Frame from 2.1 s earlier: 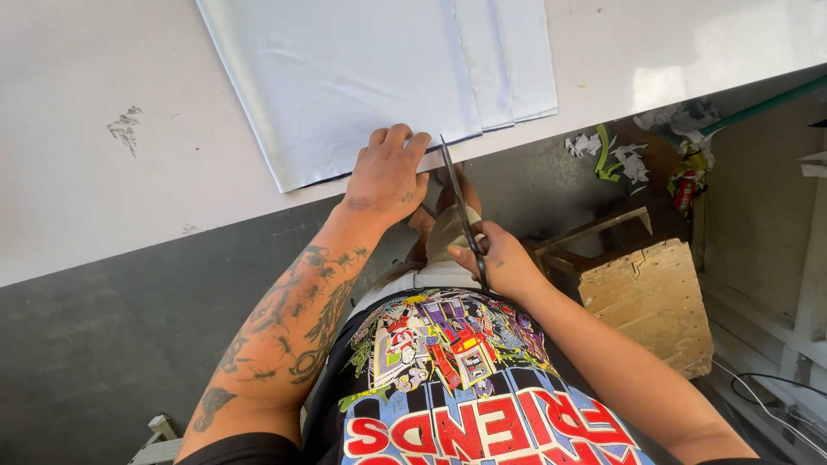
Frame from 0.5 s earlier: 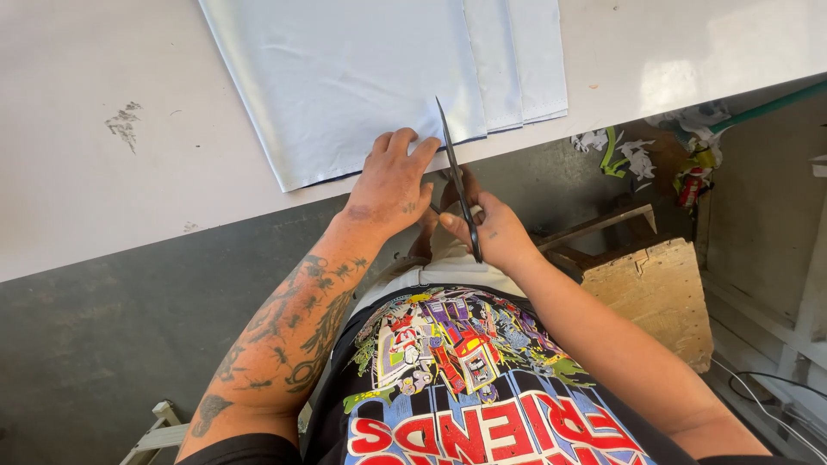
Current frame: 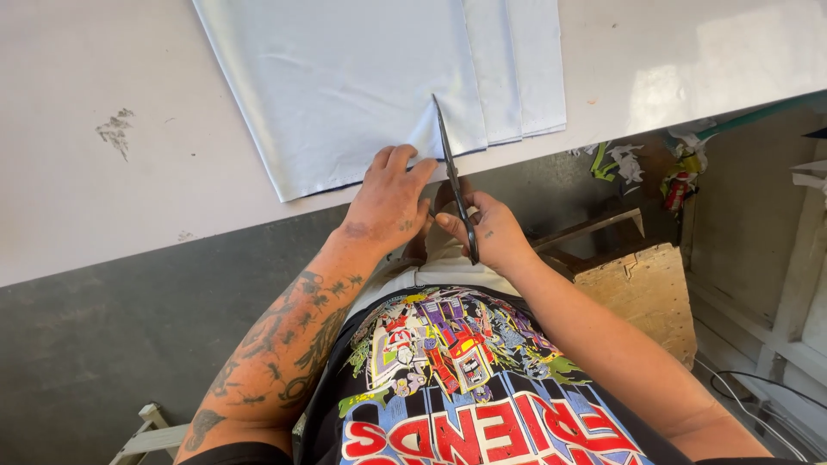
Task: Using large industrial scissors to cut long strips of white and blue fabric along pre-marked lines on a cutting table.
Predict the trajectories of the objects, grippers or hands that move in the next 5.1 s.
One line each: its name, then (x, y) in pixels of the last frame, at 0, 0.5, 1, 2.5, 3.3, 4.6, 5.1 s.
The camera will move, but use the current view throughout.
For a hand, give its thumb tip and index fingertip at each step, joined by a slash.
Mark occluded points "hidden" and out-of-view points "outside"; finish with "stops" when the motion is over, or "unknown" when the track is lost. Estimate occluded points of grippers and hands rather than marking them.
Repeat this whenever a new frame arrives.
large black scissors: (454, 178) (448, 146) (439, 118) (420, 31) (416, 9) outside outside
large folded pale blue-white fabric: (351, 84) (350, 72) (349, 69) (324, 36) stops
left hand: (425, 201)/(431, 167) (424, 209)/(426, 179) (424, 208)/(425, 184) (339, 32)/outside outside outside outside
right hand: (436, 215)/(454, 212) (425, 182)/(444, 182) (415, 152)/(439, 158) (391, 55)/(425, 84) (392, 42)/(420, 65) outside outside

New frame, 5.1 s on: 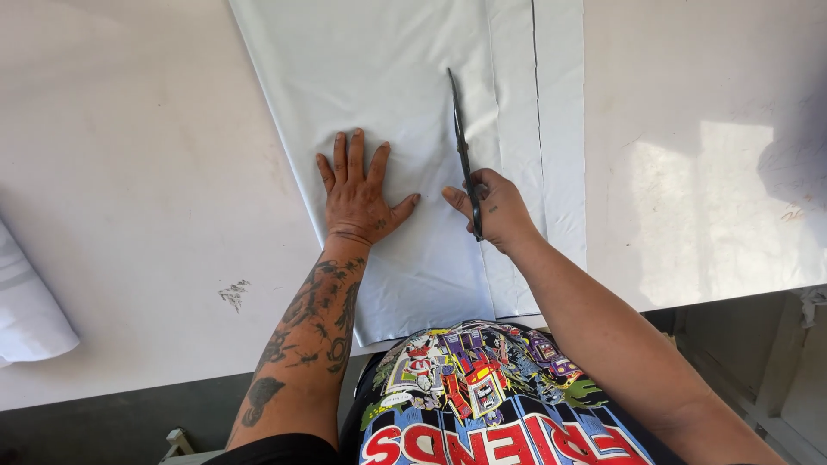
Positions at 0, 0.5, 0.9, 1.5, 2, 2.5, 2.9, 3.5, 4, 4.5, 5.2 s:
large black scissors: (464, 155) (458, 125) (450, 89) (442, 51) (435, 20) outside outside outside outside (490, 342) (493, 392)
large folded pale blue-white fabric: (380, 158) (380, 158) (380, 158) (380, 158) (380, 158) (380, 158) (380, 158) (380, 158) (380, 158) (380, 158) (386, 186)
left hand: (415, 198)/(385, 144) (413, 201)/(384, 146) (412, 201)/(383, 147) (412, 202)/(382, 148) (412, 201)/(381, 149) (413, 201)/(381, 151) (412, 201)/(380, 152) (412, 201)/(380, 152) (414, 199)/(382, 148) (402, 219)/(384, 180) (401, 321)/(392, 295)
right hand: (439, 186)/(462, 189) (431, 154)/(455, 161) (421, 112)/(449, 131) (415, 74)/(443, 96) (408, 34)/(437, 64) outside/(425, 36) outside/(425, 20) outside outside (474, 380)/(490, 346) (477, 419)/(487, 393)

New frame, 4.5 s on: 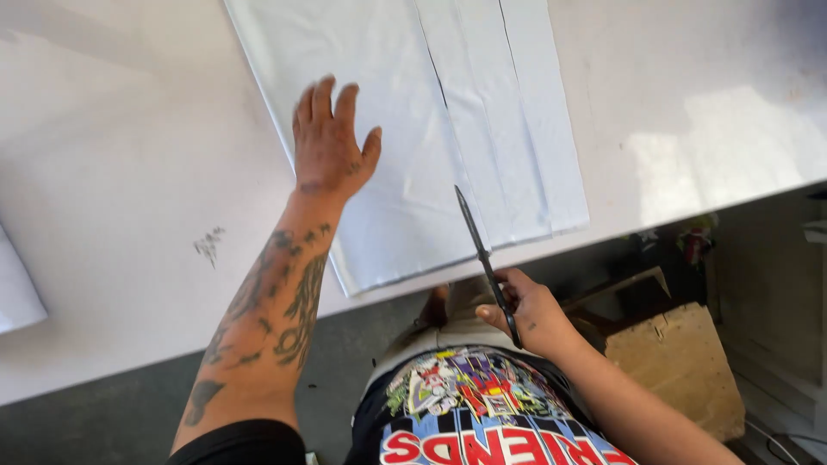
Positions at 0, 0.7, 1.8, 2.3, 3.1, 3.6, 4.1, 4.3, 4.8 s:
large black scissors: (488, 266) (502, 339) (461, 308) (462, 306) (455, 290) (448, 269) (441, 248) (440, 248) (431, 223)
large folded pale blue-white fabric: (362, 132) (372, 153) (385, 209) (385, 209) (385, 209) (382, 195) (379, 183) (377, 180) (376, 170)
left hand: (379, 135)/(356, 93) (390, 262)/(379, 235) (433, 297)/(439, 264) (432, 297)/(439, 265) (426, 300)/(436, 274) (428, 299)/(432, 281) (428, 297)/(429, 285) (424, 302)/(428, 287) (421, 304)/(432, 287)
right hand: (473, 303)/(491, 279) (486, 369)/(497, 347) (449, 346)/(466, 330) (451, 343)/(465, 331) (442, 325)/(457, 312) (432, 303)/(448, 295) (423, 278)/(441, 274) (423, 281)/(443, 276) (411, 255)/(434, 255)

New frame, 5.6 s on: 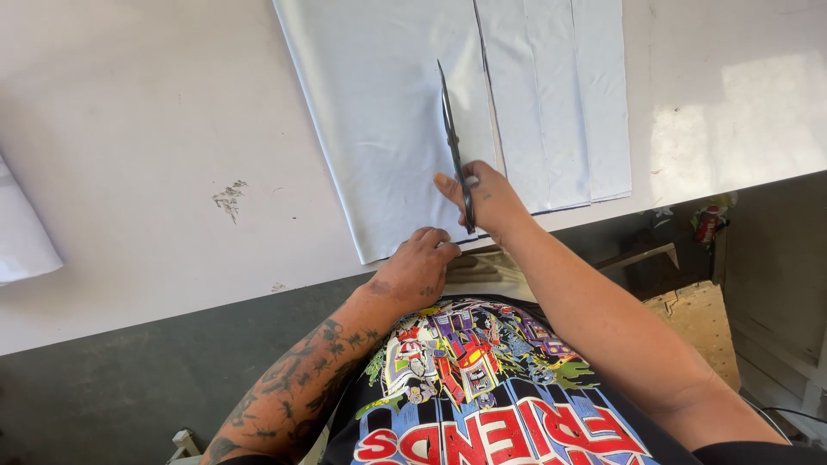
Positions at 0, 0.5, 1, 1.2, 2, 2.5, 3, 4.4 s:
large black scissors: (455, 147) (452, 126) (447, 101) (439, 70) (435, 42) outside outside outside
left hand: (444, 266)/(456, 255) (322, 76)/(301, 40) (318, 51)/(298, 15) (320, 55)/(301, 22) (324, 69)/(304, 32) stops
right hand: (432, 172)/(456, 182) (431, 154)/(453, 161) (426, 132)/(449, 138) (418, 96)/(445, 113) (409, 72)/(438, 90) (394, 23)/(428, 52) outside/(417, 7) outside

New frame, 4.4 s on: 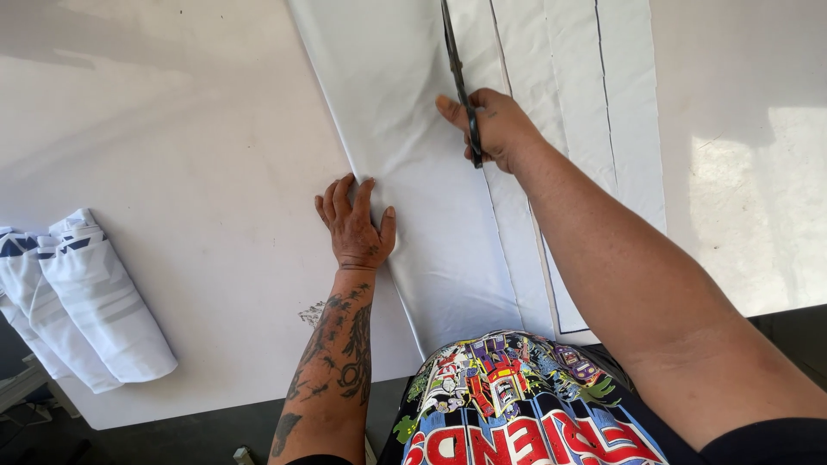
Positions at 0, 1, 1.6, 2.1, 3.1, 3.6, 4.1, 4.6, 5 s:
large black scissors: (457, 72) (445, 32) (452, 34) (490, 182) (511, 385) (503, 370) (504, 365) (501, 354) (496, 345)
left hand: (389, 210)/(371, 182) (389, 210)/(372, 185) (389, 209)/(371, 184) (387, 207)/(362, 177) (448, 341)/(435, 317) (447, 339)/(435, 317) (447, 338)/(435, 316) (446, 339)/(435, 316) (445, 334)/(435, 309)
right hand: (435, 94)/(459, 110) (416, 31)/(442, 55) (408, 9)/(435, 24) (461, 203)/(479, 192) (501, 424)/(512, 400) (492, 410)/(503, 380) (494, 402)/(506, 389) (488, 388)/(501, 374) (481, 381)/(497, 362)

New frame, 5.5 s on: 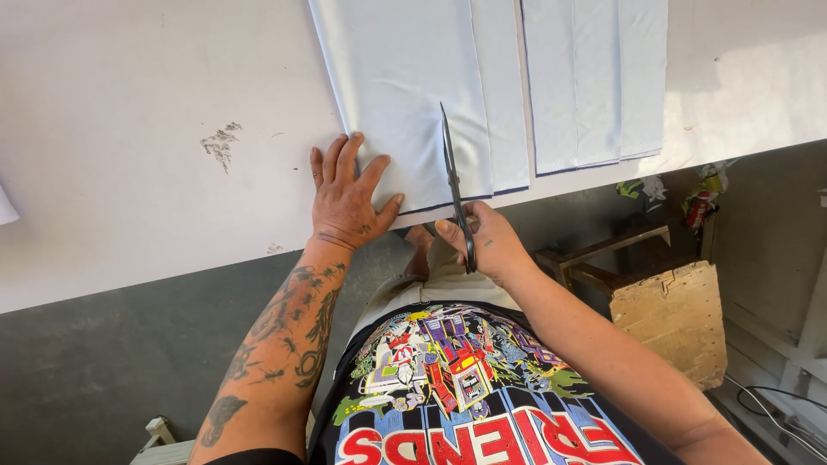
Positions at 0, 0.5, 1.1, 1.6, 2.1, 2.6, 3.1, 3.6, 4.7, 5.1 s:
large black scissors: (456, 187) (452, 170) (446, 140) (441, 109) (434, 74) (429, 37) outside outside outside outside
left hand: (398, 198)/(386, 161) (400, 198)/(387, 162) (400, 200)/(387, 163) (400, 202)/(388, 164) (395, 191)/(378, 153) (354, 19)/outside (356, 31)/outside (356, 36)/outside (355, 43)/outside (353, 42)/outside
right hand: (434, 219)/(452, 220) (429, 202)/(450, 206) (422, 170)/(445, 179) (416, 142)/(441, 152) (406, 102)/(435, 123) (405, 69)/(432, 90) (387, 19)/(425, 60) outside/(420, 35) outside outside

